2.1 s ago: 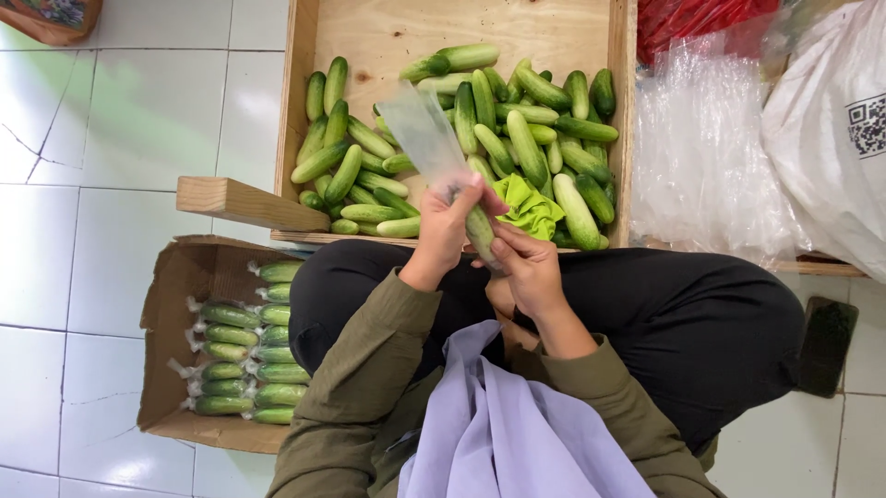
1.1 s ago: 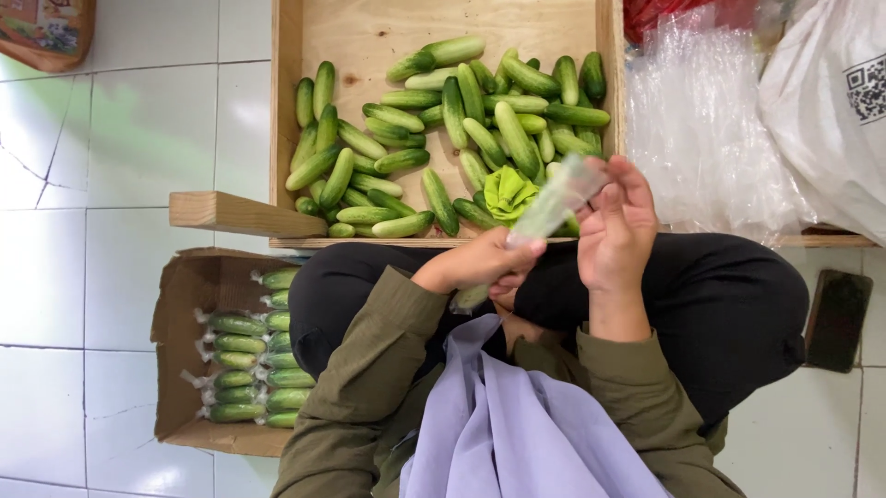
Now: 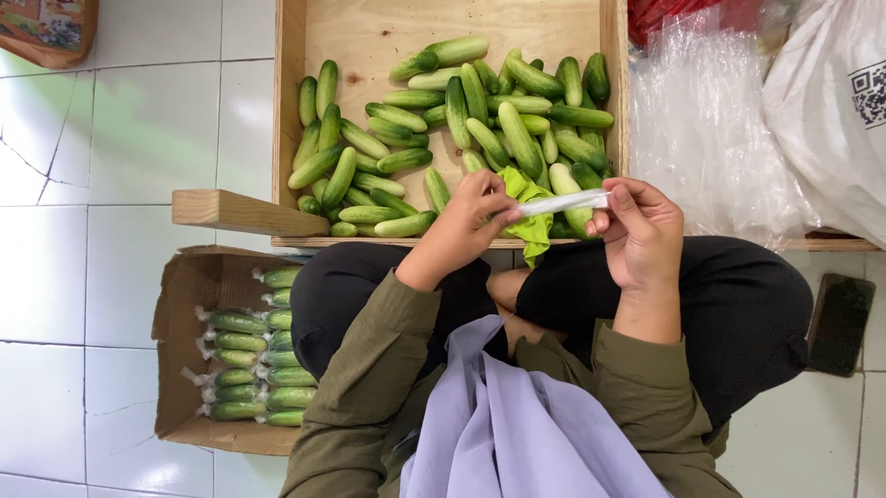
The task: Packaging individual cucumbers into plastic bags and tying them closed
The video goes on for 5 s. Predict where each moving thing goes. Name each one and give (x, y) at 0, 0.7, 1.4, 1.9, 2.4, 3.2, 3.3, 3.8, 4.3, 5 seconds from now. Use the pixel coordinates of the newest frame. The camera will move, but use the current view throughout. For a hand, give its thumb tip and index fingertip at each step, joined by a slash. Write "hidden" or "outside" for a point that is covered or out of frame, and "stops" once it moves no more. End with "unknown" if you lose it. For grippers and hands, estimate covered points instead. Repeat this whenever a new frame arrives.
cucumber in clear plastic bag: (493, 221) (520, 202) (522, 201) (524, 214) (518, 225) (505, 248) (506, 247) (499, 249) (499, 255) (511, 248)
left hand: (520, 216)/(523, 211) (501, 189)/(499, 185) (510, 197)/(505, 195) (529, 224)/(523, 205) (529, 230)/(521, 223) (512, 219)/(506, 209) (511, 213)/(506, 205) (515, 204)/(517, 194) (523, 212)/(521, 197) (532, 211)/(547, 233)
right hand: (614, 188)/(605, 185) (485, 223)/(489, 225) (505, 216)/(508, 211) (538, 203)/(539, 201) (536, 203)/(519, 186) (514, 213)/(512, 199) (514, 210)/(515, 200) (526, 207)/(531, 184) (529, 209)/(524, 210) (560, 196)/(552, 200)

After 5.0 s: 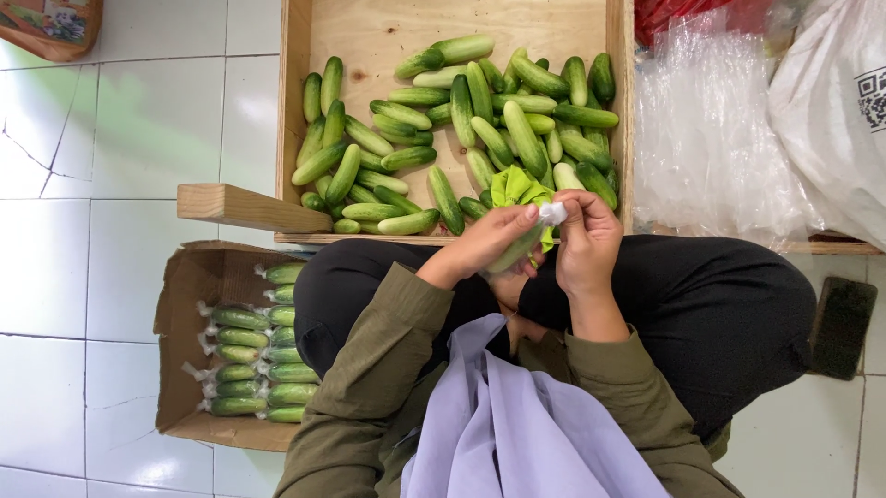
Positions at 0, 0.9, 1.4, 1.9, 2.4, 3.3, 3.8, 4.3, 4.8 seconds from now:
cucumber in clear plastic bag: (516, 248) (527, 243) (511, 267) (518, 254) (522, 252) (385, 245) (193, 332) (239, 310) (233, 320)
left hand: (538, 211)/(553, 233) (549, 224)/(556, 235) (552, 235)/(541, 241) (544, 230)/(551, 221) (548, 221)/(556, 218) (352, 233)/(352, 217) (265, 320)/(245, 321) (301, 324)/(255, 326) (275, 327)/(236, 326)
right hand: (566, 197)/(558, 201) (569, 199)/(561, 205) (572, 203)/(565, 209) (581, 198)/(575, 202) (586, 187)/(583, 188) (428, 274)/(428, 242) (211, 335)/(229, 318) (255, 313)/(259, 299) (253, 325)/(259, 316)

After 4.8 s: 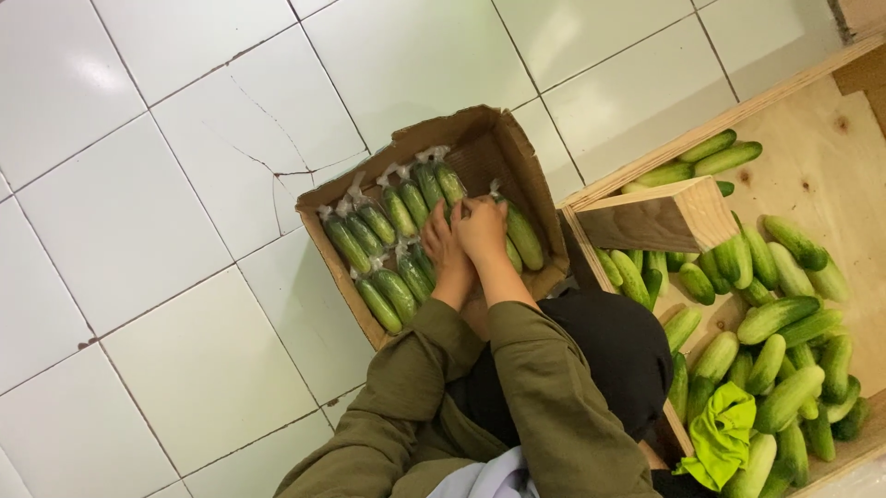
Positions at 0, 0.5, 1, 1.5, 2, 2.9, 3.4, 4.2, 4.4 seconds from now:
lime green cloth: (721, 433) (721, 433) (721, 433) (721, 433) (721, 433) (717, 419) (715, 416) (724, 436) outside
pale green cucumber: (766, 364) (766, 364) (766, 364) (766, 364) (766, 364) (767, 365) (763, 358) (797, 438) (788, 458)
left hand: (473, 237)/(457, 200) (469, 226)/(449, 208) (563, 288)/(567, 263) (852, 477)/outside (753, 413)/(784, 409) (759, 386)/(766, 364) (771, 372)/(763, 348) (844, 438)/(841, 423) (833, 460)/(829, 454)
right hand: (458, 209)/(463, 203) (476, 215)/(489, 189) (576, 341)/(586, 322) (724, 481)/(747, 466) (680, 442)/(708, 428) (682, 438)/(691, 426) (680, 438)/(696, 427) (732, 468)/(742, 461) outside

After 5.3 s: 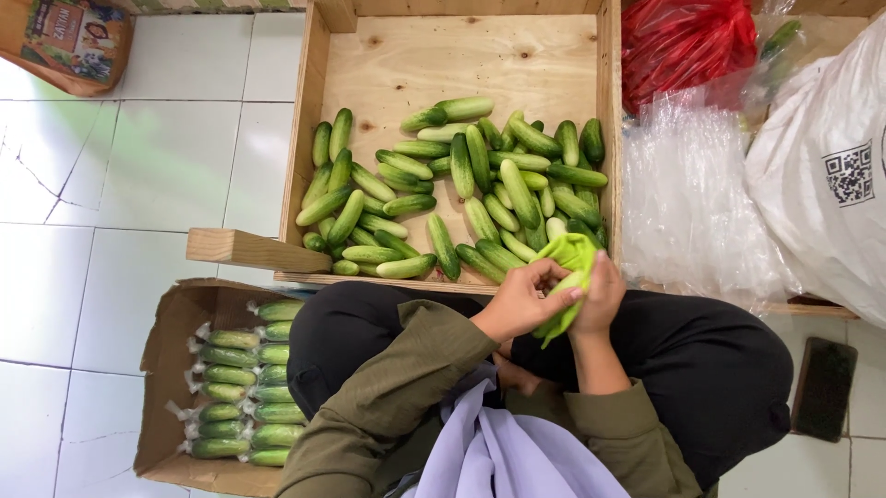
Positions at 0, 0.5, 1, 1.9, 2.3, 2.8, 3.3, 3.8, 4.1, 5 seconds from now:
lime green cloth: (568, 270) (534, 268) (565, 281) (567, 270) (535, 258) (555, 262) (568, 259) (535, 262) (551, 258) (550, 255)
pale green cucumber: (565, 284) (519, 240) (559, 279) (563, 277) (526, 248) (546, 267) (557, 272) (526, 265) (552, 274) (543, 269)
left hand: (578, 293)/(572, 276) (514, 227)/(514, 221) (573, 280)/(570, 273) (565, 269)/(570, 266) (513, 237)/(524, 230) (546, 250)/(553, 253) (554, 260)/(562, 268) (517, 239)/(526, 243) (561, 264)/(560, 268) (538, 250)/(542, 258)
right hand: (602, 255)/(582, 269) (530, 280)/(542, 274) (596, 257)/(578, 274) (589, 253)/(575, 256) (526, 285)/(547, 256) (551, 277)/(551, 257) (568, 270)/(575, 254) (520, 291)/(542, 261) (576, 264)/(566, 250) (550, 269)/(550, 253)

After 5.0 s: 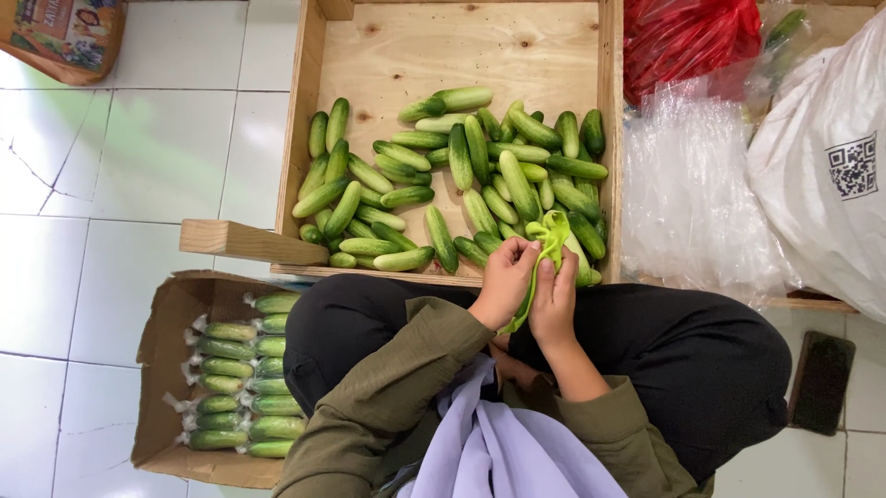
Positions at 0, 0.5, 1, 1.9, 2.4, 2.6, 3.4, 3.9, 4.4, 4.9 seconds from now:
lime green cloth: (548, 246) (556, 247) (548, 246) (540, 276) (531, 283) (511, 302) (502, 308) (515, 307) (533, 296) (558, 275)
pale green cucumber: (541, 260) (546, 261) (541, 260) (545, 261) (539, 257) (527, 252) (503, 248) (535, 259) (552, 262) (557, 256)
left hand: (536, 241)/(541, 249) (545, 242)/(551, 253) (539, 238)/(546, 239) (554, 248)/(563, 243) (533, 232)/(555, 235) (533, 223)/(540, 220) (483, 210)/(513, 211) (557, 246)/(551, 227) (551, 244)/(571, 239) (573, 263)/(579, 244)
right hand: (549, 261)/(549, 245) (543, 269)/(559, 244) (551, 258)/(542, 246) (560, 263)/(540, 262) (556, 266)/(530, 265) (527, 268)/(504, 256) (520, 276)/(505, 268) (552, 270)/(526, 266) (572, 263)/(541, 267) (596, 266)/(561, 267)

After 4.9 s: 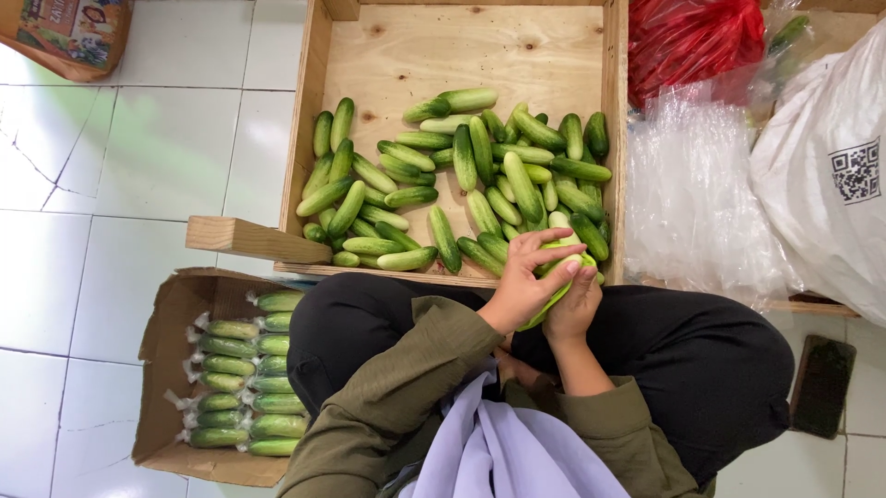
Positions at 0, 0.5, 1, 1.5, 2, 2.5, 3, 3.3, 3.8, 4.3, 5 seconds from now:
lime green cloth: (561, 277) (566, 265) (561, 258) (533, 261) (524, 281) (498, 302) (534, 261) (543, 297) (593, 235) stops
pale green cucumber: (561, 257) (559, 268) (553, 269) (528, 261) (525, 264) (485, 239) (523, 251) (561, 253) (586, 264) (587, 263) (625, 254)
clear plastic bag: hidden hidden hidden hidden hidden hidden hidden hidden hidden (651, 198) (608, 168)
left hand: (577, 265)/(583, 245) (580, 271)/(557, 229) (571, 255)/(538, 227) (515, 230)/(523, 214) (521, 242)/(541, 223) (456, 208)/(460, 193) (506, 228)/(518, 218) (526, 209)/(550, 200) (643, 253)/(645, 231) (641, 244)/(634, 244) (575, 243)/(573, 250)
right hand: (599, 268)/(564, 268) (599, 252)/(575, 259) (598, 267)/(568, 254) (532, 264)/(538, 240) (533, 258)/(523, 266) (507, 272)/(499, 279) (550, 245)/(539, 241) (559, 259)/(556, 260) (586, 272)/(581, 263) (584, 266)/(582, 259) (607, 256)/(603, 252)

